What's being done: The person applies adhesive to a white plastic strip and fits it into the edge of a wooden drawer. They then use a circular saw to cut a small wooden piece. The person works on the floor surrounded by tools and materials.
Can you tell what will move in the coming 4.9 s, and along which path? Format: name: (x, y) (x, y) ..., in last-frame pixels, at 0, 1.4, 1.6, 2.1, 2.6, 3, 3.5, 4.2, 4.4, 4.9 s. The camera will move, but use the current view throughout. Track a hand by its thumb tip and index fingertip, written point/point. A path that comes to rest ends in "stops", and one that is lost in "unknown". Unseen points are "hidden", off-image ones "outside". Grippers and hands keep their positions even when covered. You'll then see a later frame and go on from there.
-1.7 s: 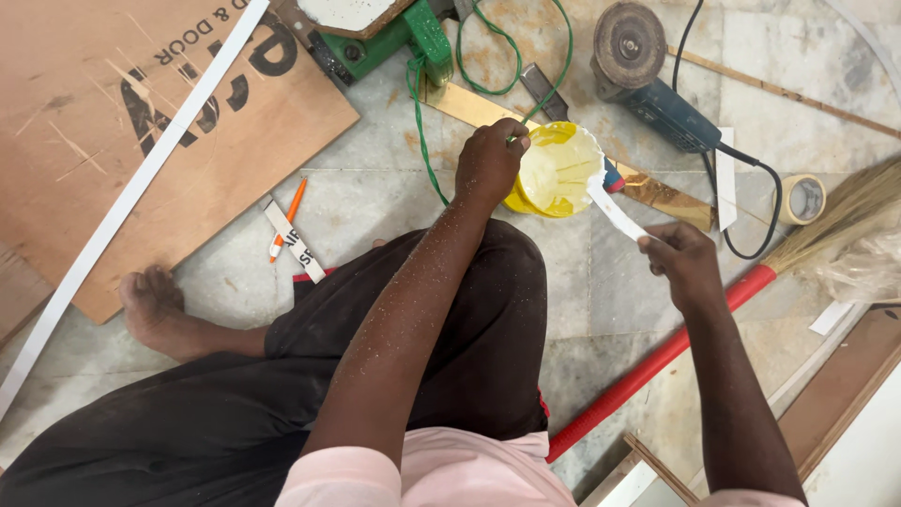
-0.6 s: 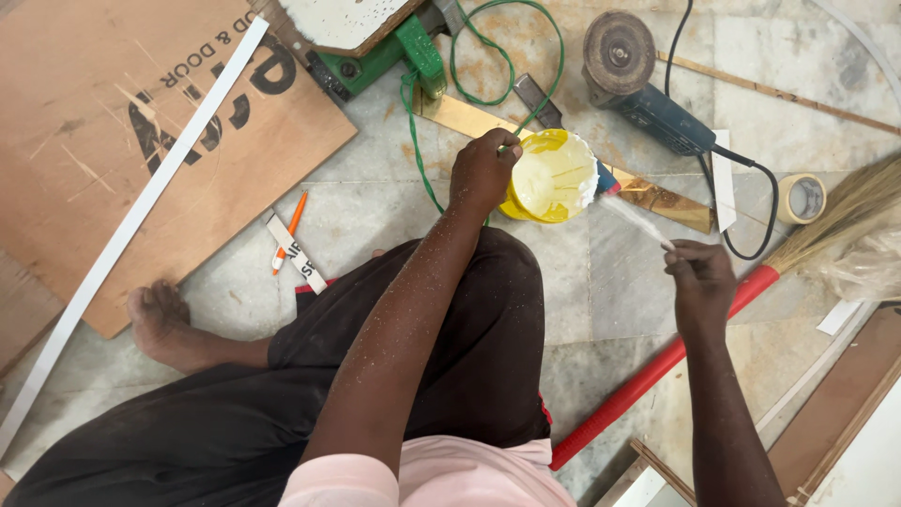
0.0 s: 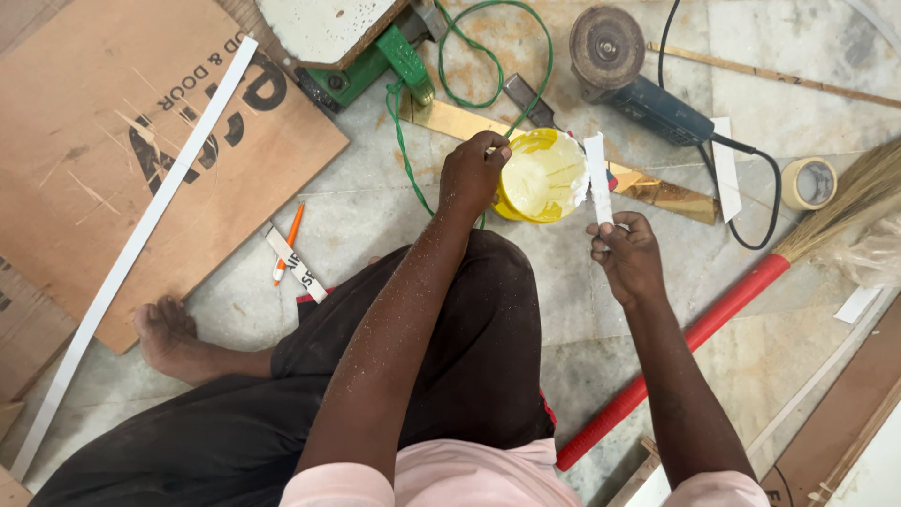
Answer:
glue-coated white plastic strip: (598, 180) (637, 199) (651, 194) (623, 153) (614, 143) (648, 127) (582, 137) (586, 153) (577, 174) (559, 161)
right hand: (603, 224)/(610, 217) (691, 240)/(690, 241) (690, 219)/(702, 221) (666, 172)/(667, 165) (653, 153)/(655, 146) (688, 142)/(694, 136) (641, 148)/(606, 137) (625, 167)/(621, 152) (626, 186)/(611, 175) (609, 158)/(596, 152)

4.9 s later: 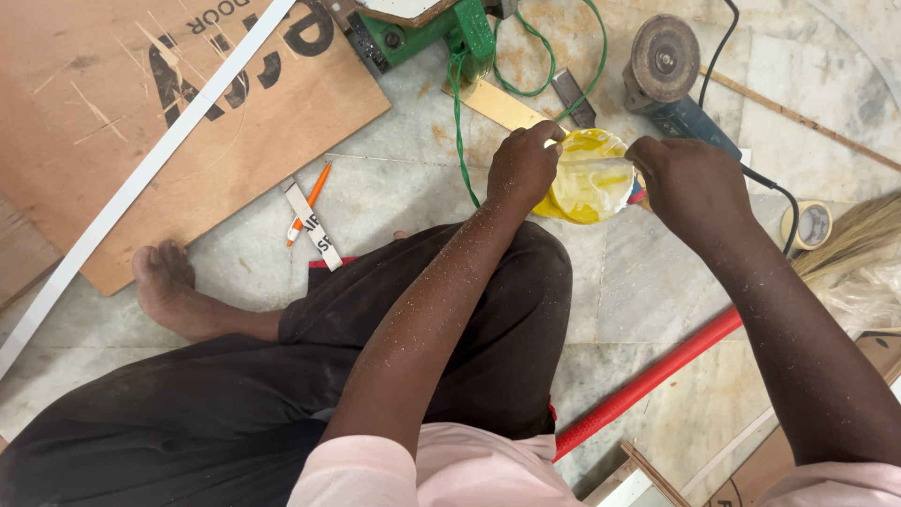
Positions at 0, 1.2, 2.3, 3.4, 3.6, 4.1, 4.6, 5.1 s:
glue-coated white plastic strip: (598, 165) (670, 188) (616, 178) (619, 202) (630, 200) (592, 138) (620, 146) (655, 159)
right hand: (650, 170)/(637, 162) (729, 211)/(726, 207) (651, 195)/(642, 182) (669, 229)/(647, 212) (692, 222)/(660, 205) (653, 130)/(622, 120) (669, 142)/(647, 129) (709, 155)/(688, 144)

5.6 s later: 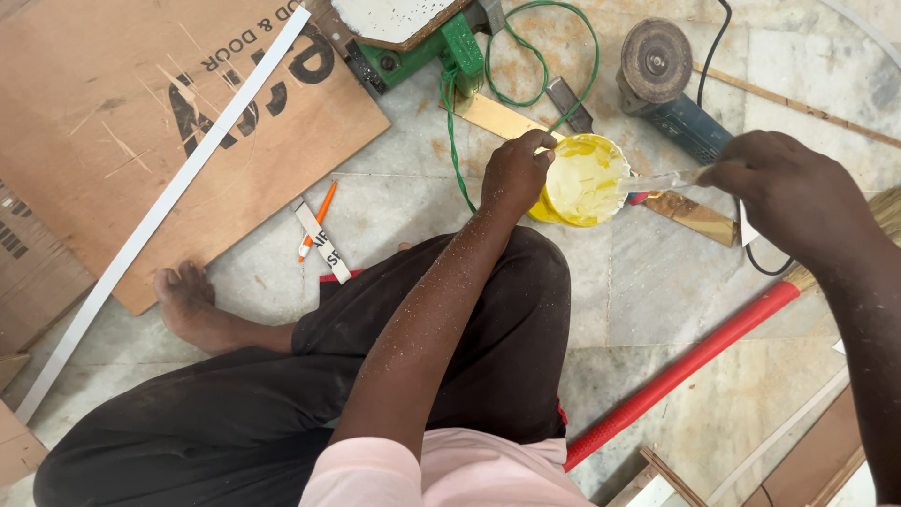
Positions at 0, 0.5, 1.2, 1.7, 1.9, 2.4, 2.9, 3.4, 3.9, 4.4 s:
glue-coated white plastic strip: (662, 180) (691, 166) (675, 149) (616, 131) (612, 144) (785, 232) (798, 322) (891, 308) stops
left hand: (551, 155)/(550, 144) (543, 156)/(543, 145) (533, 149)/(526, 139) (521, 170)/(518, 156) (510, 176)/(495, 169) (488, 177)/(470, 174) (475, 176)/(458, 171) (479, 179)/(463, 174) (491, 178)/(476, 161) (608, 257)/(614, 224)
right hand: (740, 196)/(710, 184) (776, 175)/(766, 163) (667, 213)/(658, 202) (613, 202)/(610, 194) (609, 209)/(601, 206) (706, 278)/(710, 270) (731, 335)/(737, 331) (825, 342)/(801, 340) (831, 383)/(798, 308) (744, 335)/(731, 277)

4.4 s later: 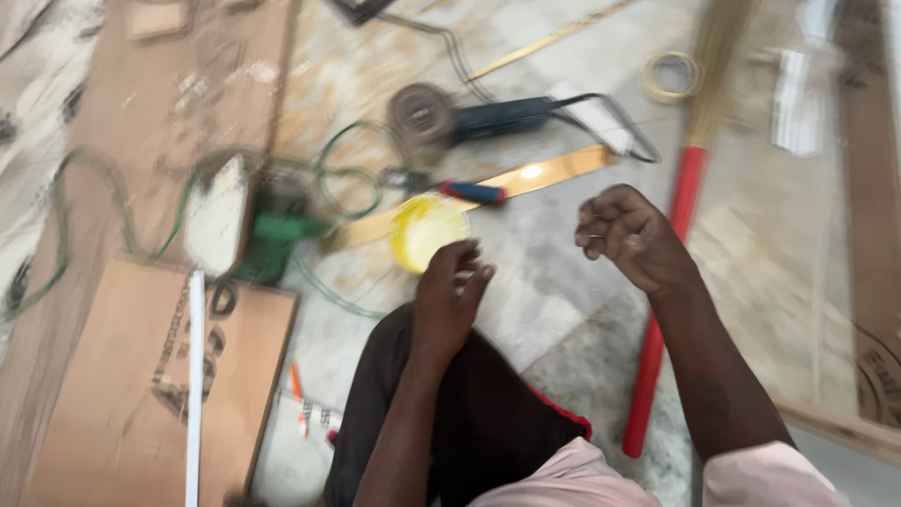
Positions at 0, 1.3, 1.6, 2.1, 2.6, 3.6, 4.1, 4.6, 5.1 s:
short white strip with black lettering: (308, 413) (308, 413) (308, 413) (311, 454) (341, 466) (419, 277) (385, 323) (422, 224) hidden
left hand: (487, 270)/(473, 243) (274, 460)/(266, 466) (296, 435)/(293, 433) (272, 451)/(262, 427) (281, 434)/(287, 411) (354, 371)/(334, 345) (315, 382)/(323, 361) (326, 420)/(333, 417) (332, 418)/(336, 414)
right hand: (633, 242)/(601, 201) (312, 377)/(321, 363) (338, 375)/(330, 348) (336, 437)/(330, 425) (382, 485)/(363, 471) (442, 242)/(445, 235) (421, 292)/(420, 275) (438, 198)/(433, 187) (431, 221)/(429, 213)

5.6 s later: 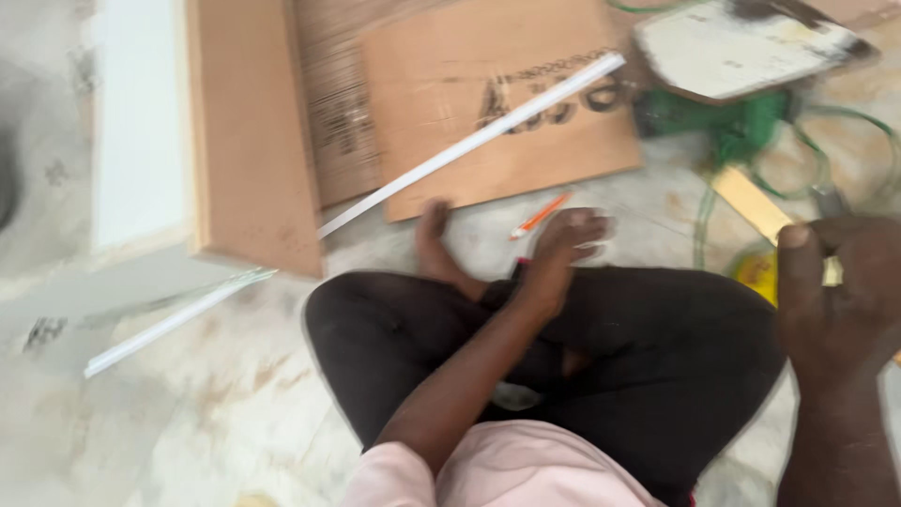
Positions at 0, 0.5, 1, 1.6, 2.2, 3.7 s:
left hand: (581, 227)/(592, 218) (391, 307)/(416, 292) (249, 332)/(263, 339) (568, 272)/(575, 273) (485, 294)/(490, 292) (480, 249)/(469, 251)
right hand: (795, 247)/(792, 251) (540, 212)/(557, 206) (592, 166)/(605, 174) (804, 360)/(797, 354) (799, 326)/(785, 320) (772, 421)/(784, 409)

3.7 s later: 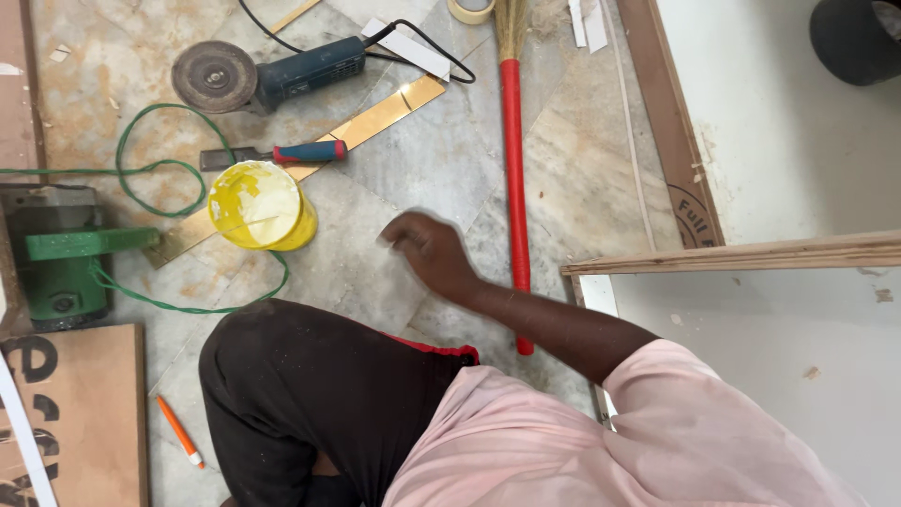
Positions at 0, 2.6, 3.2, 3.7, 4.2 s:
small plywood block: hidden outside outside (708, 506) outside
left hand: (250, 460)/(256, 467) outside outside (664, 462)/(690, 472) outside
right hand: (407, 245)/(394, 238) outside outside outside outside

